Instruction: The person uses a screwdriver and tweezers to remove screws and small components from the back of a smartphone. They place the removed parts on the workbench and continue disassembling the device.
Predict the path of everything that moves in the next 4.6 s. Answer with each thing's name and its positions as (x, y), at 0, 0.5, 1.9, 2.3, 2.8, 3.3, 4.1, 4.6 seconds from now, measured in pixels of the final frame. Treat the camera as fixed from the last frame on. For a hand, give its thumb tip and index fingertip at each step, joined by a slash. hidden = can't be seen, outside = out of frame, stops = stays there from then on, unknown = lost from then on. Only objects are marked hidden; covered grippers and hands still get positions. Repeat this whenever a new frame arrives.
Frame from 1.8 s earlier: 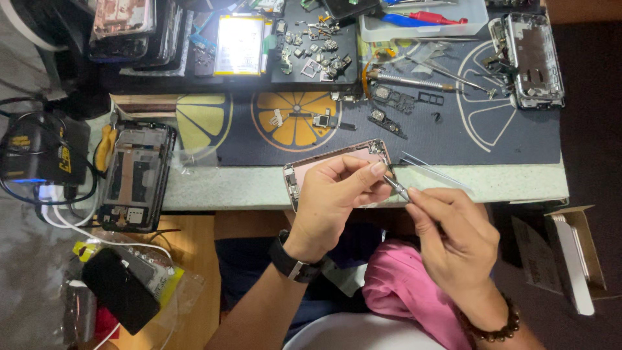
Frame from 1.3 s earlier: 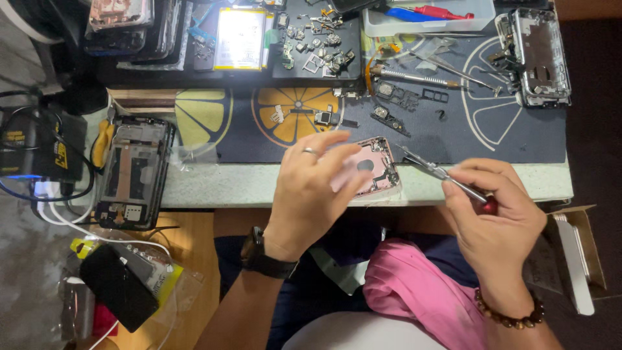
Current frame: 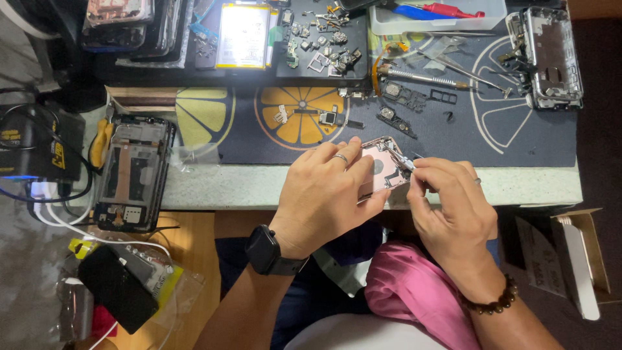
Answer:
left hand: (384, 193)/(366, 165) (385, 190)/(365, 164) (381, 196)/(366, 182) (380, 195)/(365, 183) (382, 189)/(365, 183) (383, 191)/(364, 182) (381, 189)/(367, 175) (381, 193)/(372, 171)
right hand: (414, 175)/(421, 168) (409, 170)/(419, 165) (416, 162)/(420, 146) (415, 164)/(417, 154) (415, 167)/(421, 162) (412, 170)/(417, 162) (416, 171)/(418, 158) (416, 175)/(418, 162)

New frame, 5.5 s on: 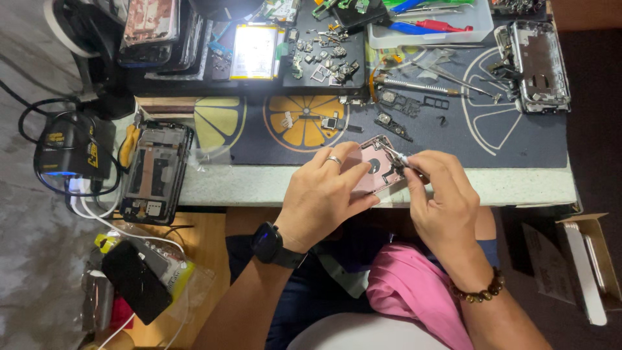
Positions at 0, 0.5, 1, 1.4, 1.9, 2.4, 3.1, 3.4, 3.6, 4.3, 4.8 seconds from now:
silver screwdriver with red cap: (417, 171) (431, 167) (431, 162) (430, 170) (431, 173) (431, 174) (437, 171) (451, 154) (468, 149) (466, 156) (457, 152)
left hand: (374, 198)/(368, 165) (363, 161)/(363, 151) (348, 160)/(360, 147) (365, 155)/(366, 142) (369, 160)/(378, 150) (379, 151)/(374, 149) (387, 96)/(380, 99) (362, 137)/(358, 137) (360, 152)/(357, 147) stops
right hand: (410, 168)/(414, 159) (422, 167)/(428, 158) (421, 157)/(427, 149) (426, 165)/(430, 161) (422, 169)/(426, 164) (420, 171)/(425, 165) (429, 170)/(436, 165) (449, 159)/(458, 159) (467, 154)/(471, 152) (462, 159)/(465, 158) (434, 169)/(439, 162)

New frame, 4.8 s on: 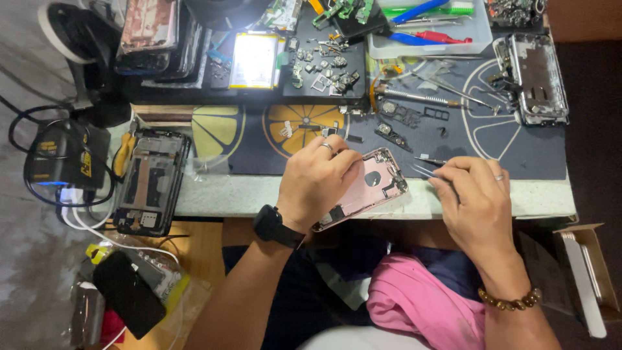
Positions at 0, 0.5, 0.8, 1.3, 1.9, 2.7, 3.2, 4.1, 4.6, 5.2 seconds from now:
blue-grey curved tweezers: (427, 172) (396, 180) (389, 175) (389, 171) (394, 171) (396, 170) (398, 166) (397, 165) (396, 166) (428, 147)
small phone flex component: hidden hidden hidden hidden hidden hidden hidden (372, 159) (367, 158) (373, 130)
left hand: (358, 164)/(356, 162) (357, 165)/(355, 162) (358, 165)/(354, 162) (358, 165)/(354, 163) (375, 173)/(366, 171) (376, 169)/(370, 167) (371, 160)/(366, 161) (361, 163)/(363, 159) (358, 154)/(357, 151) (361, 134)/(366, 131)
right hand: (433, 181)/(437, 174) (409, 190)/(403, 172) (400, 189)/(395, 170) (400, 179)/(398, 169) (401, 175)/(400, 167) (401, 174)/(402, 165) (404, 170)/(406, 160) (399, 175)/(401, 162) (399, 175)/(403, 163) (404, 153)/(399, 143)

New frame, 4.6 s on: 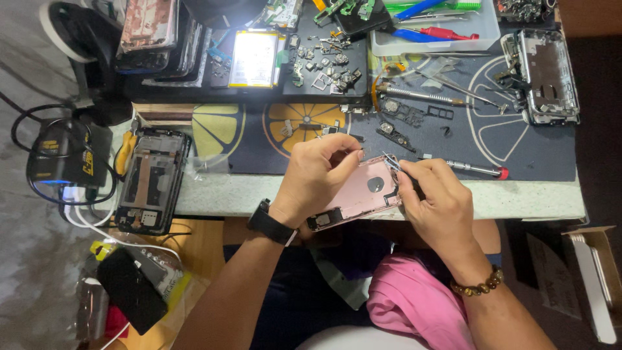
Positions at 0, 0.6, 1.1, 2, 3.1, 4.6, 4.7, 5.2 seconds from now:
blue-grey curved tweezers: (396, 166) (427, 146) (423, 147) (409, 152) stops
small phone flex component: (367, 157) (373, 129) (387, 141) (382, 156) stops
left hand: (358, 153)/(357, 150) (361, 132)/(367, 130) (368, 145)/(373, 138) (374, 160)/(375, 158) stops
right hand: (400, 175)/(404, 162) (405, 153)/(401, 142) (403, 153)/(400, 147) (397, 166)/(390, 161) stops

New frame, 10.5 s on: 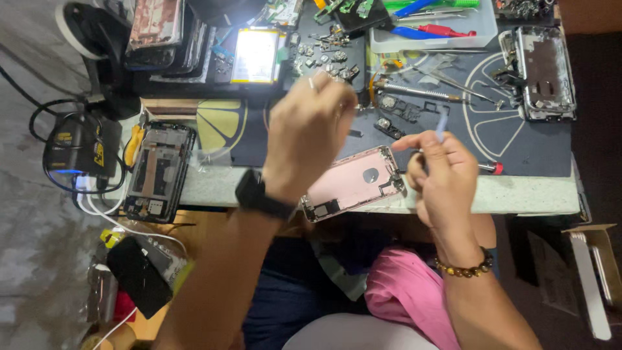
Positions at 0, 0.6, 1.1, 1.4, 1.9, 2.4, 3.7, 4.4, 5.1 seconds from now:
pink smartphone back housing: (352, 184) (354, 187) (356, 196) stops
blue-grey curved tweezers: (440, 129) (421, 136) (402, 175) (386, 179) (407, 176) (387, 185) (383, 182) (406, 179) (389, 182)
left hand: (346, 107)/(342, 110) (343, 242)/(330, 193) (327, 232)/(340, 201) stops
right hand: (426, 137)/(412, 148) (407, 137)/(401, 138) (382, 171)/(383, 164) (377, 184)/(383, 178) (396, 178)/(387, 169) (387, 191)/(387, 185) (377, 196)/(395, 186) (389, 188)/(392, 180) (382, 192)/(391, 185)

